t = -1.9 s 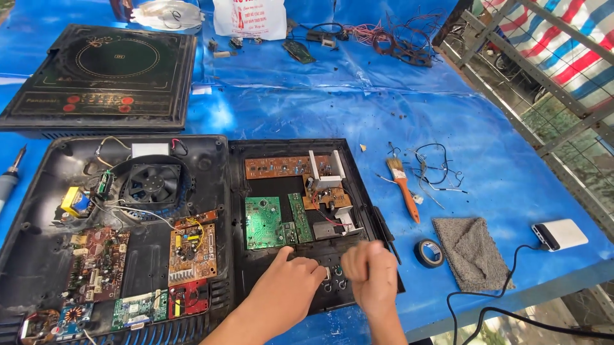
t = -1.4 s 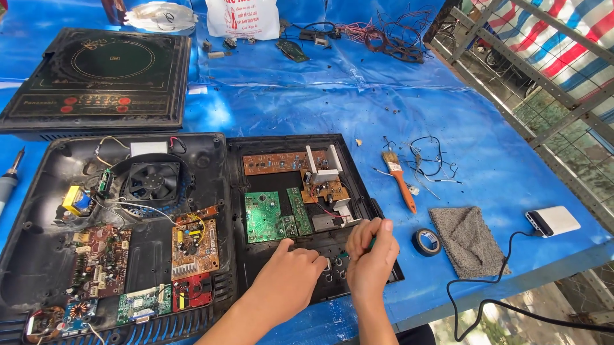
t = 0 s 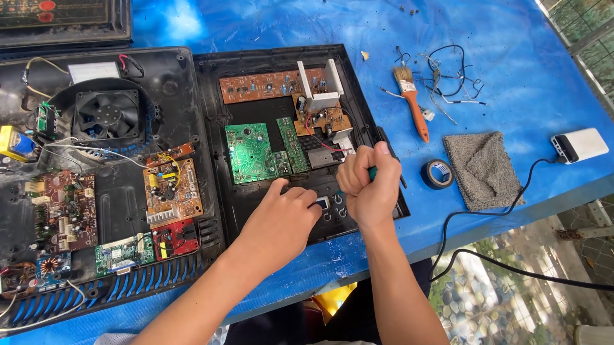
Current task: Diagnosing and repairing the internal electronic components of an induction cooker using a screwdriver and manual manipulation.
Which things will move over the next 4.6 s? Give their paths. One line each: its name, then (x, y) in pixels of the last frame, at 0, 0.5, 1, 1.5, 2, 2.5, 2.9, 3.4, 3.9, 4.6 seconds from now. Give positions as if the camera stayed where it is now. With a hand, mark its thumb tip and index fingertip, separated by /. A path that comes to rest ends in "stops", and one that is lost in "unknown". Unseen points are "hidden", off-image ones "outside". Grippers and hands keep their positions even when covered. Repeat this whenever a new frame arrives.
green-handled screwdriver: (372, 173) (372, 172) (376, 172) (358, 169) (374, 168) (396, 168) (379, 174) (379, 176) (385, 165) (371, 168)
left hand: (305, 217)/(314, 214) (304, 218)/(311, 217) (303, 219)/(311, 218) (303, 218)/(311, 218) (304, 217)/(312, 216) (303, 218)/(311, 216) (304, 219)/(311, 216) (299, 222)/(308, 217) (298, 232)/(306, 216) (302, 235)/(306, 217)
right hand: (386, 141)/(369, 185) (379, 141)/(363, 186) (388, 144)/(368, 187) (361, 139)/(352, 182) (401, 153)/(363, 183) (427, 156)/(380, 183) (392, 167)/(362, 188) (390, 173)/(361, 192) (387, 165)/(357, 169) (372, 170)/(349, 173)

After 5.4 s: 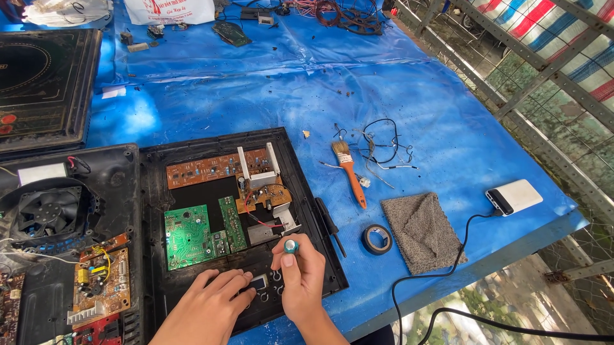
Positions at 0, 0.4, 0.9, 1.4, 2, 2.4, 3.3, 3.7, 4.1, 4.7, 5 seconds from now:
green-handled screwdriver: (291, 248) (290, 249) (295, 246) (289, 245) (290, 243) (290, 240) (288, 239) (289, 239) (288, 238) (290, 248) (283, 259)
right hand: (286, 252)/(273, 253) (285, 252)/(273, 253) (288, 248)/(275, 252) (284, 247)/(270, 247) (285, 245)/(271, 247) (286, 244)/(275, 238) (284, 243)/(277, 237) (284, 243)/(281, 235) (283, 244)/(280, 232) (287, 248)/(291, 232) (289, 257)/(298, 223)

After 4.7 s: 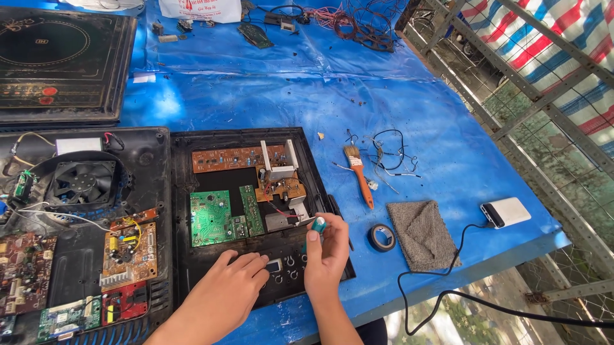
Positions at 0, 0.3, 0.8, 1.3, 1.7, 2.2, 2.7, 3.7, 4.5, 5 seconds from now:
right hand: (313, 230)/(316, 217) (315, 237)/(324, 209) (317, 233)/(325, 208) (319, 232)/(328, 208) (320, 232)/(329, 207) (321, 233)/(331, 208) (319, 233)/(331, 205) (319, 233)/(329, 206) (320, 232)/(327, 207) (326, 235)/(326, 211)

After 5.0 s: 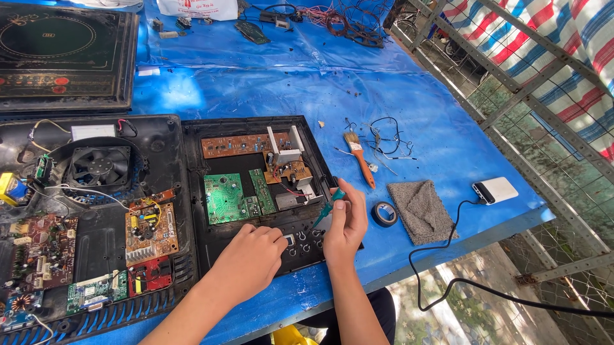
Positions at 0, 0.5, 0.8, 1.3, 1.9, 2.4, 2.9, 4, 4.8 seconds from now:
green-handled screwdriver: (326, 208) (325, 216) (328, 212) (336, 204) (344, 197) (339, 201) (319, 214) (328, 215) (323, 220)
right hand: (340, 202)/(339, 182) (334, 207)/(334, 195) (339, 202)/(336, 190) (330, 200)/(333, 193) (343, 200)/(337, 187) (340, 200)/(342, 191) (317, 202)/(334, 198) (336, 217)/(337, 199) (323, 211)/(338, 208)

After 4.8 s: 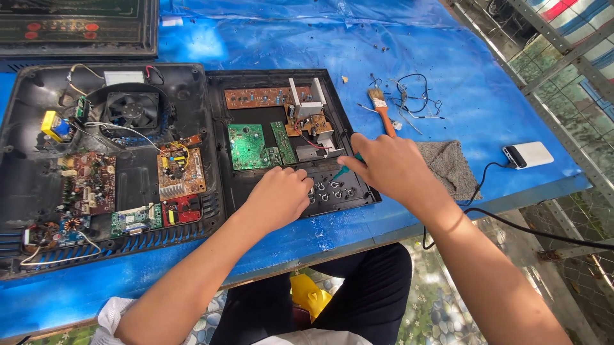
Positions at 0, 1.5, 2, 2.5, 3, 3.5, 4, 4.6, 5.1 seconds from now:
right hand: (345, 160)/(361, 158) (357, 162)/(366, 161) (347, 174)/(350, 164) (352, 148)/(364, 154) (339, 140)/(349, 155) (337, 147)/(350, 161) (362, 143)/(369, 156) (345, 145)/(357, 152) (344, 158)/(361, 149)

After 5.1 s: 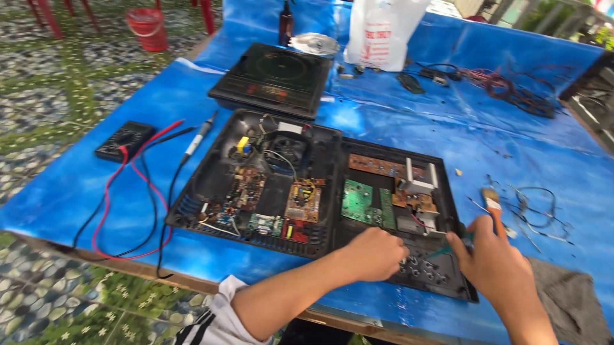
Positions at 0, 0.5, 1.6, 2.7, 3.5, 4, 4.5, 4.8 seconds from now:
right hand: (447, 240)/(468, 239) (447, 234)/(468, 235) (464, 227)/(473, 237) (442, 228)/(449, 239) (459, 227)/(456, 238) (463, 230)/(455, 235) (466, 238)/(459, 238) (460, 235)/(448, 233)

